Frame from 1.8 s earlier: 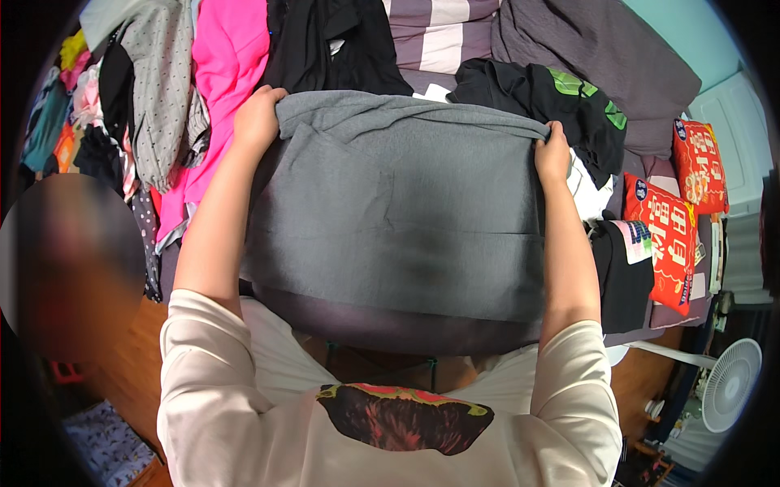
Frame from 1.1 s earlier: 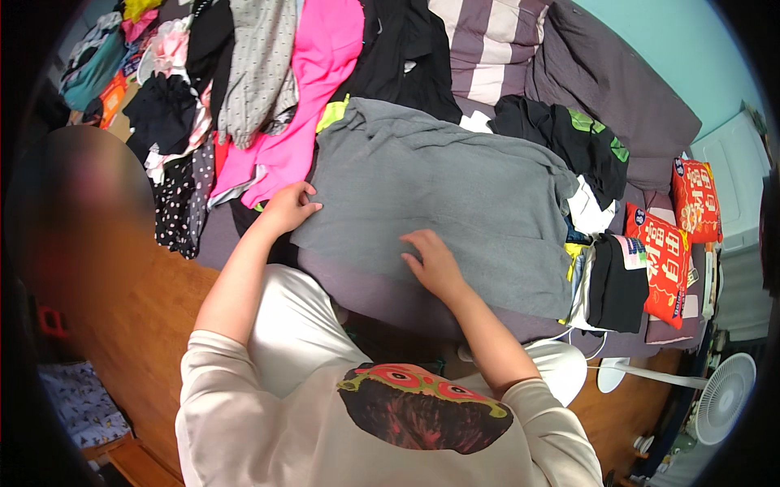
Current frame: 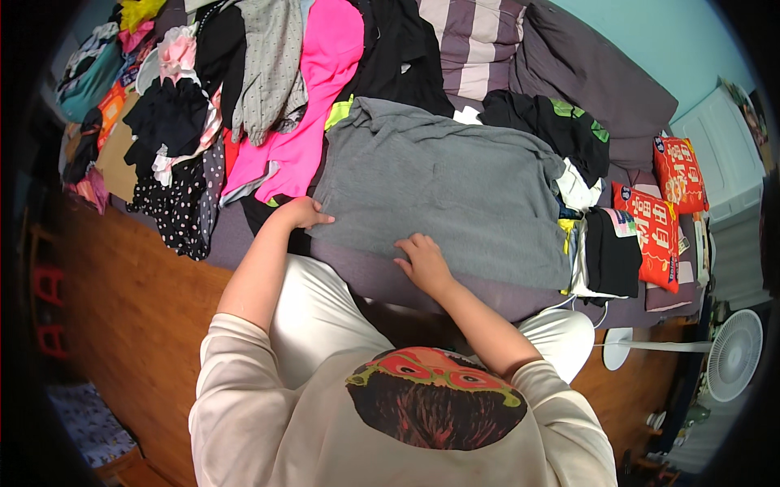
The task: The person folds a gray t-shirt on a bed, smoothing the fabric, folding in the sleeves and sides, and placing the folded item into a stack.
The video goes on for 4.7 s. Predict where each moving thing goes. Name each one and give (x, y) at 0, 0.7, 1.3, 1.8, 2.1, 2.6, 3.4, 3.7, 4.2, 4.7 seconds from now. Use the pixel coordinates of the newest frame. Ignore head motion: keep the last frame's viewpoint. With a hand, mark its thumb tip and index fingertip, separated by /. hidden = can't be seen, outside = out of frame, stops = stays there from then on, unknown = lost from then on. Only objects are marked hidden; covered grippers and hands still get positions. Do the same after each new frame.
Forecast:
left hand: (332, 224)/(311, 222) (320, 228)/(299, 228) (316, 244)/(303, 237) (332, 231)/(309, 225) (331, 236)/(313, 230) (325, 232)/(309, 227) (374, 220)/(370, 200) (399, 251)/(408, 214) (371, 197)/(369, 165) (351, 165)/(341, 145)
right hand: (400, 261)/(399, 246) (409, 266)/(409, 251) (420, 269)/(422, 264) (383, 178)/(380, 165) (376, 156)/(364, 147) (364, 154)/(361, 138) (413, 229)/(411, 205) (423, 202)/(430, 183) (412, 188)/(426, 177) (414, 182)/(426, 172)

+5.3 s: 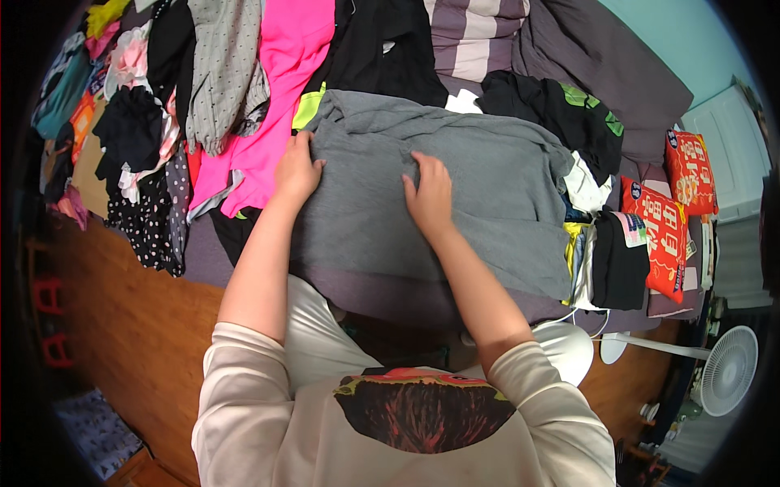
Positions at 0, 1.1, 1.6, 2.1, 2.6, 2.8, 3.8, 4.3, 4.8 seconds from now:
left hand: (319, 160)/(306, 143) (288, 225)/(276, 212) (354, 208)/(348, 194) (445, 222)/(449, 200) (448, 218)/(451, 194) (451, 241)/(460, 212) (367, 227)/(368, 196) (346, 218)/(345, 194) (327, 199)/(334, 179)
right hand: (407, 178)/(415, 159) (369, 246)/(371, 217) (483, 259)/(479, 243) (548, 235)/(543, 221) (546, 225)/(557, 199) (524, 227)/(534, 200) (521, 236)/(539, 217) (491, 226)/(499, 205) (360, 141)/(382, 134)

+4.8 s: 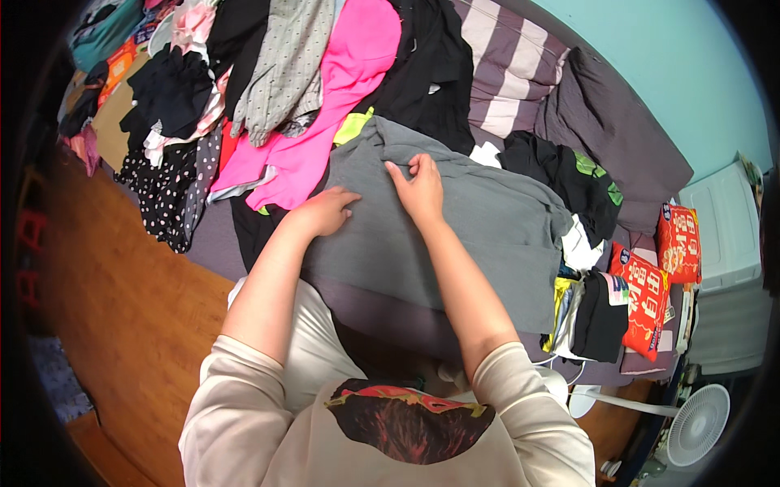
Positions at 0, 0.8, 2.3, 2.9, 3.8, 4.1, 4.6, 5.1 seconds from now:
gray t-shirt: (436, 225) (431, 228) (441, 247) (429, 241) (420, 239) (422, 238) (421, 230) (413, 239)
left hand: (349, 216)/(358, 199) (347, 177)/(354, 180) (365, 163)/(352, 143) (351, 143)/(354, 122) (306, 151)/(309, 142) (309, 160)/(318, 148) (308, 163)/(319, 145) (314, 204)/(320, 194)
right hand: (392, 170)/(412, 168) (449, 118)/(438, 110) (374, 213)/(393, 207) (445, 184)/(443, 172) (430, 225)/(424, 214) (468, 201)/(467, 195) (463, 153)/(471, 140) (341, 220)/(334, 206)

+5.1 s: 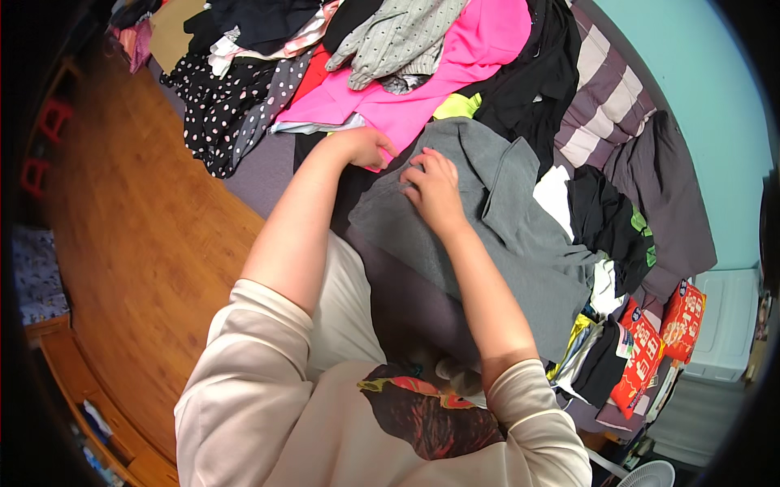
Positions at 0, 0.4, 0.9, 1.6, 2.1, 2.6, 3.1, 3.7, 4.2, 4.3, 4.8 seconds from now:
gray t-shirt: (475, 236) (480, 237) (482, 231) (494, 223) (486, 226) (489, 232) (496, 229) (512, 239) (503, 231) stops
left hand: (382, 168)/(389, 160) (412, 181)/(398, 173) (396, 196)/(379, 179) (384, 198)/(375, 175) (391, 194)/(379, 173) (405, 179)/(394, 164) (402, 174)/(382, 160) (462, 186)/(467, 168) (486, 233)/(493, 222) (480, 230)/(485, 218) (498, 224)/(511, 208)
right hand: (408, 194)/(406, 178) (436, 189)/(439, 180) (450, 182)/(450, 171) (549, 135)/(577, 119) (449, 192)/(449, 170) (502, 215)/(501, 203) (496, 149)/(497, 141) (541, 302)/(543, 293) (556, 289)/(565, 271) (553, 286)/(562, 271) (574, 291)/(583, 278)

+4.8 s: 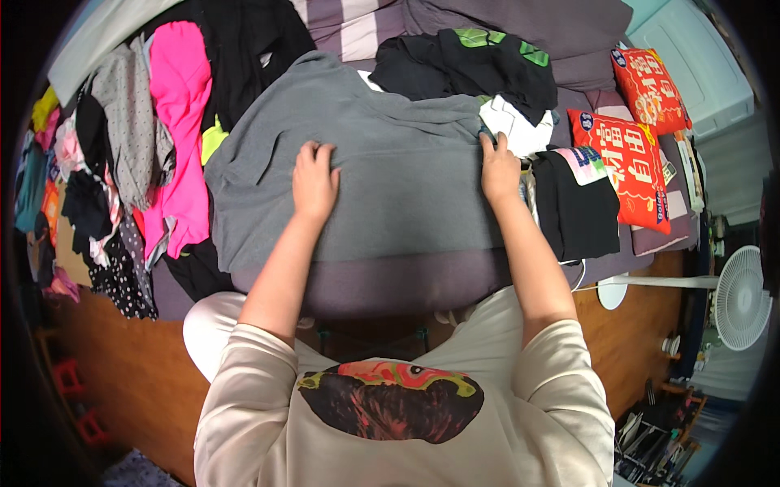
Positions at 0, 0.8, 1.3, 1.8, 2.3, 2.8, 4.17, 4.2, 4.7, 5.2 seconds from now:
left hand: (340, 173)/(335, 151) (300, 223)/(286, 201) (275, 230)/(255, 211) (367, 231)/(362, 203) (293, 228)/(278, 205) unknown
right hand: (487, 158)/(485, 138) (447, 216)/(460, 191) (474, 211)/(495, 190) (372, 232)/(372, 206) (449, 216)/(460, 192) (366, 232)/(363, 204) (275, 152)/(280, 159) (273, 151)/(278, 156) (355, 202)/(357, 205) (369, 216)/(372, 222)

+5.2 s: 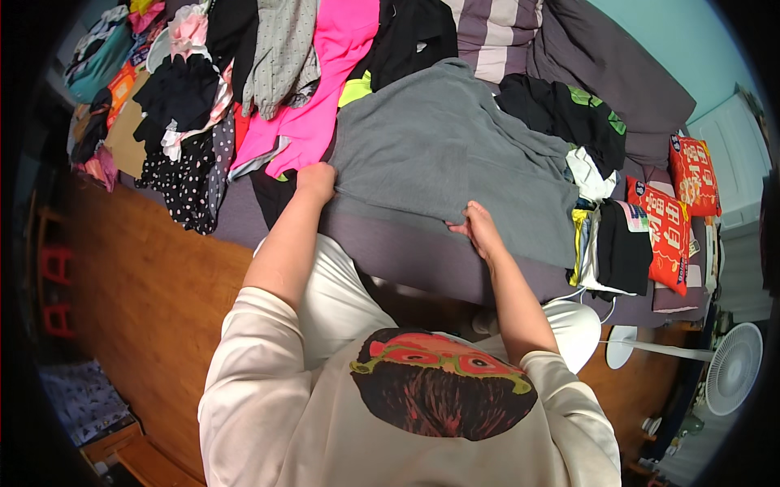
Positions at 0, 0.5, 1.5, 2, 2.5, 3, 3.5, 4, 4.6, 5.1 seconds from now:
gray t-shirt: (451, 164) (451, 165) (449, 162) (449, 162) (449, 162) (437, 161) stops
left hand: (329, 196)/(328, 184) (324, 199)/(330, 197) (437, 215)/(445, 191) (437, 216)/(446, 198) (435, 212)/(434, 189) (444, 181)/(453, 164) (448, 188)/(461, 182) stops
right hand: (464, 209)/(465, 214) (463, 219)/(464, 224) (455, 160)/(457, 158) (477, 160)/(481, 158) (448, 184)/(446, 164) (476, 179)/(471, 177) (471, 157)/(477, 144) (474, 162)/(463, 151) (476, 165)/(463, 157) (454, 159)/(478, 130)

